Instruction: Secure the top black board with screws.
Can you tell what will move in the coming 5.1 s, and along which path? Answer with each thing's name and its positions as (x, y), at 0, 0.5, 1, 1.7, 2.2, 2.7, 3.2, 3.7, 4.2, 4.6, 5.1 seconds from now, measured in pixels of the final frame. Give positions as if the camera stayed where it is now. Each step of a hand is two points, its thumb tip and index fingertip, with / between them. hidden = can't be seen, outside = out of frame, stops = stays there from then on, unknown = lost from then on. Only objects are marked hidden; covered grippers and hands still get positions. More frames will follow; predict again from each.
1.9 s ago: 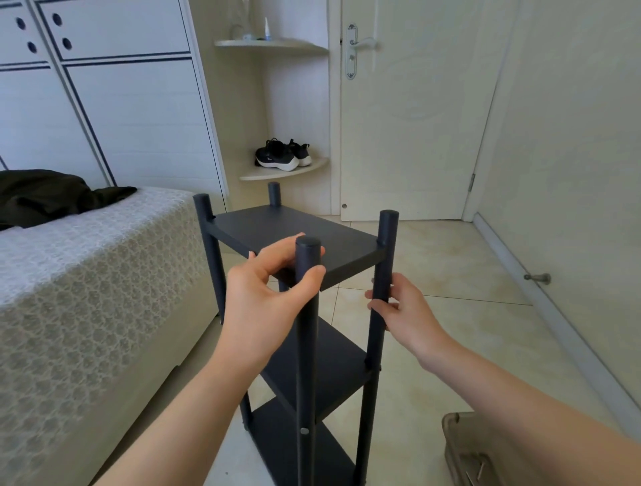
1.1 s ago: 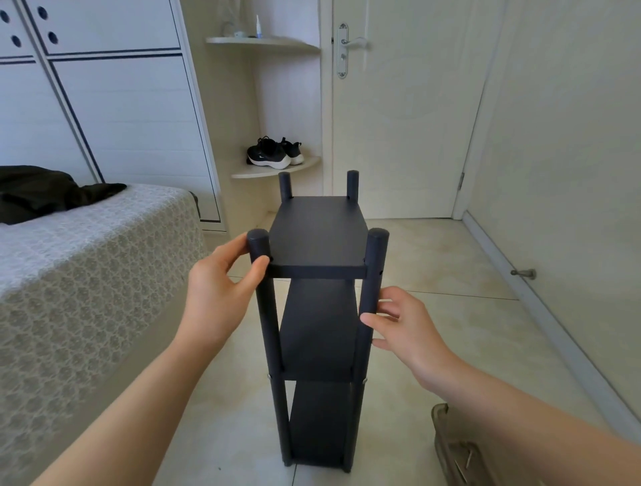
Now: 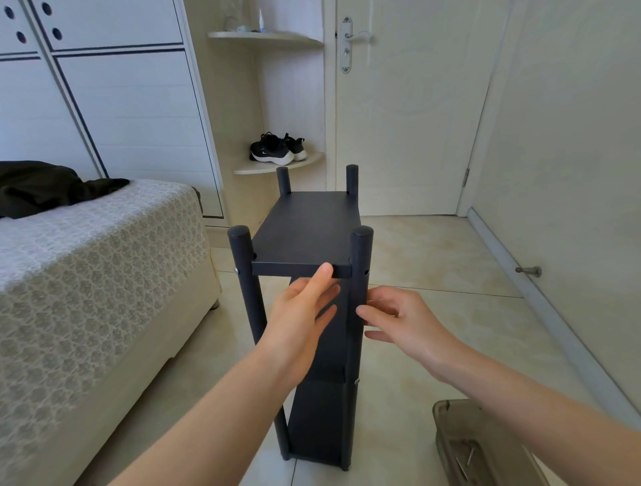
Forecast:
translucent brown plastic bin: (483, 451) (483, 451) (483, 451) (483, 451) (483, 451) (483, 451) (483, 451) (485, 469) (420, 485) (405, 469) (405, 469)
left hand: (329, 269)/(337, 280) (340, 267)/(349, 279) (342, 263)/(353, 273) (341, 261)/(349, 270) (345, 268)/(353, 273) (351, 284)/(354, 274) (362, 279)/(373, 280) (362, 280)/(375, 281) (365, 281)/(380, 286) (361, 283)/(376, 286) (364, 283)/(381, 288)
right hand: (359, 305)/(350, 301) (366, 300)/(357, 294) (365, 300)/(354, 293) (363, 304)/(362, 308) (363, 305)/(364, 312) (396, 327)/(393, 334) (438, 431)/(452, 444) (435, 475)/(449, 461) outside/(379, 473) (377, 450)/(380, 465) (383, 477)/(379, 465)

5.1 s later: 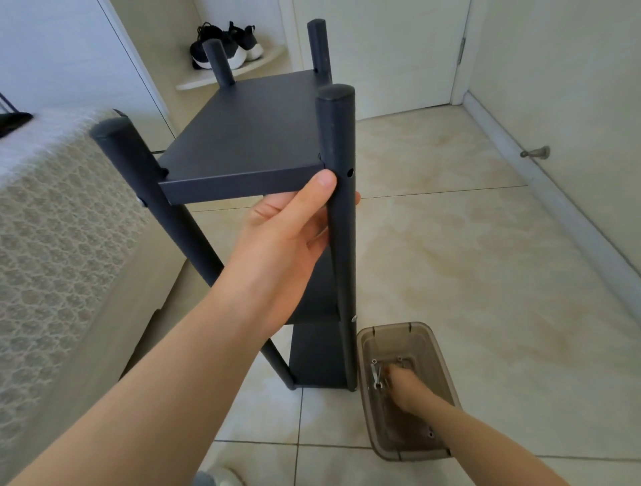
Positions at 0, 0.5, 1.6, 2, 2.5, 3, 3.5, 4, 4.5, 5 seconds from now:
silver screw: hidden hidden (369, 280) (354, 212) (369, 185) (375, 184) (374, 181) (374, 180) (369, 181) (360, 178)
left hand: (328, 185)/(355, 189) (333, 182)/(357, 194) (328, 185)/(325, 168) (328, 188)/(329, 185) (323, 187)/(333, 178) stops
right hand: (390, 384)/(384, 373) (395, 387)/(383, 364) (371, 279)/(374, 274) (364, 230)/(366, 213) (376, 206)/(383, 191) (380, 205)/(386, 189) (377, 199)/(386, 185) (378, 199)/(386, 184) (369, 200)/(371, 188) (354, 192)/(358, 179)

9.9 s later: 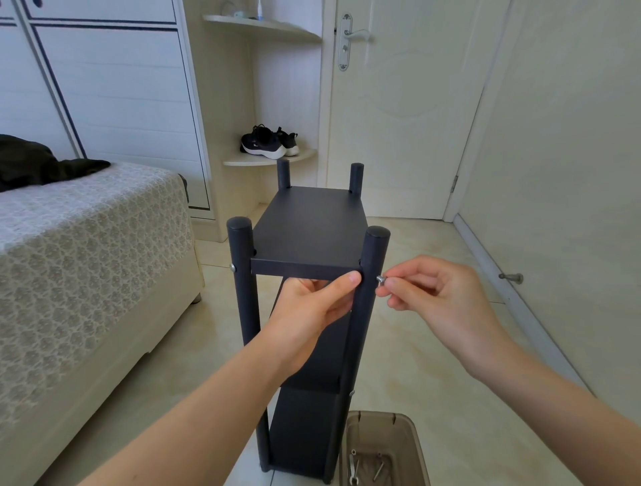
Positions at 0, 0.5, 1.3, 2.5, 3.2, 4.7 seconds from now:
silver screw: (382, 280) (374, 278) (364, 277) hidden hidden hidden
left hand: (353, 276)/(361, 268) (351, 276)/(355, 260) (372, 281)/(345, 254) (370, 273)/(346, 262) (363, 269)/(342, 269) (371, 264)/(351, 259)
right hand: (387, 280)/(383, 279) (375, 275)/(381, 249) (367, 284)/(351, 252) (383, 275)/(368, 280) (376, 449)/(373, 459) (361, 452)/(359, 457)

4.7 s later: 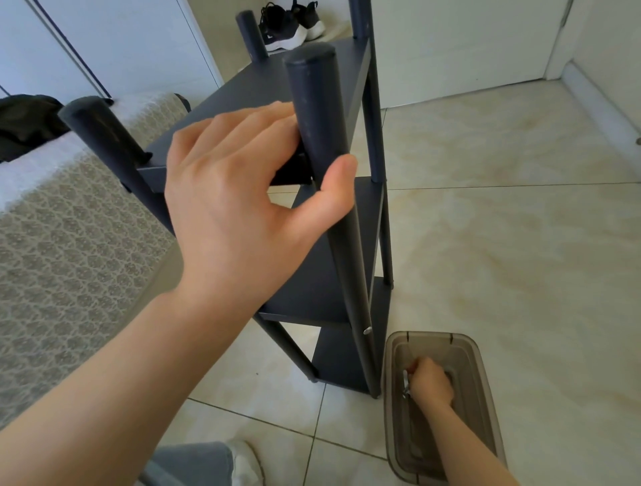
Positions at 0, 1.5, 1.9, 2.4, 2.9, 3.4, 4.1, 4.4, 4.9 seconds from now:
black three-tier shelf rack: (316, 246) (297, 253) (276, 242) (227, 245) (219, 268) (215, 288) (274, 301) (291, 310) (296, 312)
small metal nut: hidden (377, 231) (321, 233) (260, 236) (208, 238) (211, 254) (252, 316) hidden hidden
left hand: (333, 139)/(317, 140) (310, 159)/(305, 136) (209, 142)/(239, 136) (83, 143)/(111, 173) (63, 224)/(89, 245) (49, 258)/(86, 271) (156, 344)/(175, 327) (190, 369)/(202, 353) (212, 389)/(220, 375)
right hand: (416, 370)/(413, 374) (386, 223)/(365, 240) (310, 223)/(292, 243) (233, 196)/(225, 226) (205, 224)/(203, 244) (209, 244)/(207, 265) (250, 304)/(249, 318) (262, 325)/(262, 339) (267, 341)/(273, 354)

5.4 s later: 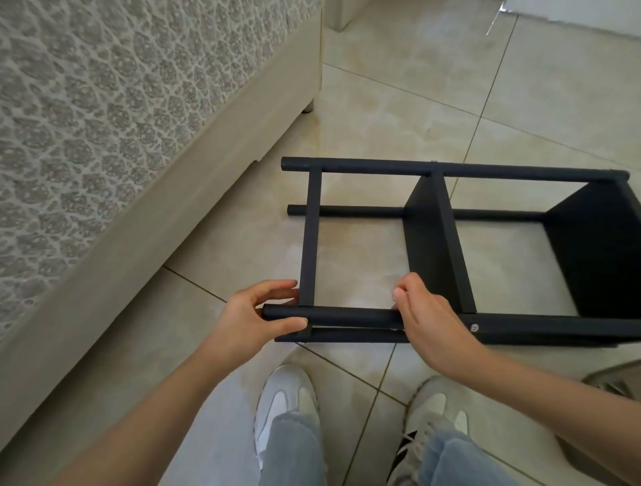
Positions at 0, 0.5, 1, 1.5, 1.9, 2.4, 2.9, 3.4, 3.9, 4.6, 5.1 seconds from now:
black three-tier shelf rack: (439, 251) (429, 249) (427, 240) (428, 239) (425, 240) (418, 237) stops
left hand: (302, 322)/(296, 282) (308, 334)/(324, 234) (311, 333)/(330, 260) (316, 332)/(317, 272) (313, 334)/(313, 229) (309, 335)/(315, 229) (309, 334)/(315, 231) (313, 325)/(320, 249) (313, 323)/(322, 258) stops
right hand: (394, 288)/(393, 303) (391, 294)/(392, 307) (353, 198)/(358, 207) (335, 181)/(340, 177) (334, 181)/(338, 183) (335, 174)/(338, 182) (329, 247)/(327, 263) (313, 300)/(310, 303) (313, 306)/(303, 311) (309, 308)/(302, 315) (303, 308)/(299, 320)

